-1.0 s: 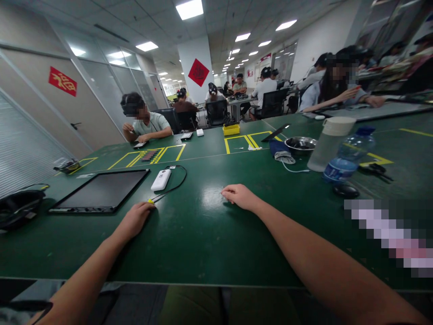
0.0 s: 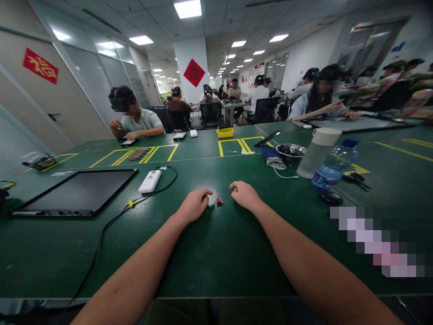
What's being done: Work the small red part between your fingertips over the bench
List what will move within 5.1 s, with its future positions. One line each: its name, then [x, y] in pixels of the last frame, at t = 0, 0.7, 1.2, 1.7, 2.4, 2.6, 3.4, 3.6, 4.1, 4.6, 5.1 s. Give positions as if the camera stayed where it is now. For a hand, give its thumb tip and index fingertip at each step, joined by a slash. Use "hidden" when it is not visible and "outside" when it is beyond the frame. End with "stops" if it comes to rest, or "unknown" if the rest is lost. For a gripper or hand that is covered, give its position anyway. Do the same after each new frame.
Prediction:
left hand: [208, 199]/[214, 195] [208, 204]/[213, 204] [213, 201]/[214, 198] [214, 199]/[214, 196] [214, 199]/[216, 192] [214, 199]/[215, 193] [213, 199]/[216, 193] [213, 198]/[216, 193] [212, 195]/[216, 189] [211, 192]/[216, 193] [210, 190]/[216, 193]
right hand: [233, 193]/[230, 190] [219, 207]/[217, 204] [218, 203]/[215, 201] [218, 199]/[217, 197] [220, 229]/[220, 225] [219, 213]/[219, 212] [220, 198]/[219, 196] [220, 197]/[219, 195] [224, 189]/[221, 190] stops

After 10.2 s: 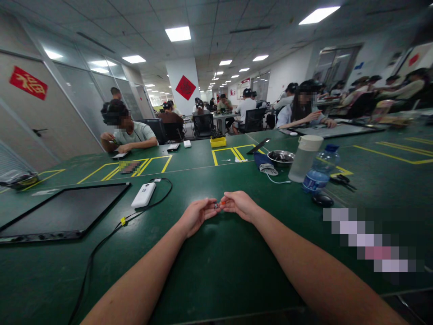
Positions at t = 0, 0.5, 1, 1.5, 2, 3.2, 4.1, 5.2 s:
left hand: [209, 199]/[216, 201] [209, 199]/[217, 201] [209, 200]/[216, 201] [209, 200]/[216, 201] [206, 204]/[210, 201] [215, 208]/[217, 203] stops
right hand: [225, 193]/[222, 200] [225, 193]/[222, 201] [224, 193]/[221, 201] [224, 193]/[221, 200] [217, 205]/[215, 204] [219, 202]/[219, 201] stops

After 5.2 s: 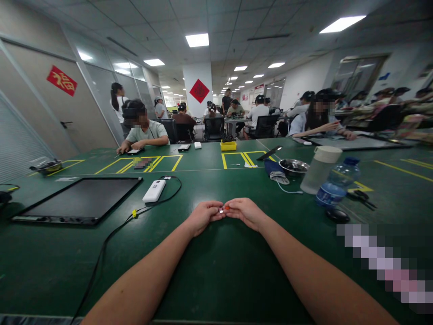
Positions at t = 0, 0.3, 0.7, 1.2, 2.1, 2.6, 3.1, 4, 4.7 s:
left hand: [221, 211]/[225, 205] [212, 209]/[214, 204] [212, 209]/[215, 204] [214, 209]/[217, 204] [218, 209]/[222, 204] stops
right hand: [228, 206]/[225, 206] [227, 205]/[222, 207] [227, 203]/[222, 206] [225, 206]/[222, 208] [227, 204]/[225, 205] [227, 205]/[225, 205] [227, 207]/[224, 205] [226, 209]/[224, 207] [235, 193]/[227, 204]

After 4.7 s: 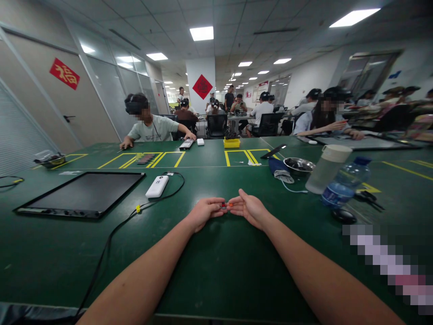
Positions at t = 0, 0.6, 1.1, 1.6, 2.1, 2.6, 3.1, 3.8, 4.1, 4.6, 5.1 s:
right hand: [240, 191]/[231, 202] [239, 191]/[230, 202] [239, 191]/[230, 203] [237, 192]/[228, 203] [237, 192]/[228, 203] [237, 192]/[228, 202] [237, 192]/[229, 202] [234, 195]/[230, 202] [234, 196]/[229, 202] [233, 196]/[228, 202] [230, 204]/[226, 203]

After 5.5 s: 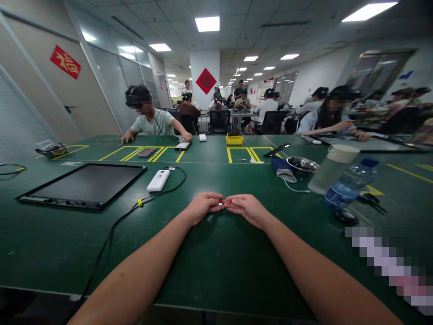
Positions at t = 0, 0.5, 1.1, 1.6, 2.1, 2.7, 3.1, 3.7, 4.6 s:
right hand: [231, 201]/[226, 200] [232, 199]/[229, 200] [233, 199]/[229, 200] [232, 200]/[228, 200] [231, 204]/[227, 201] [228, 207]/[228, 205] [240, 189]/[234, 200] [240, 188]/[234, 200] [231, 200]/[229, 202]

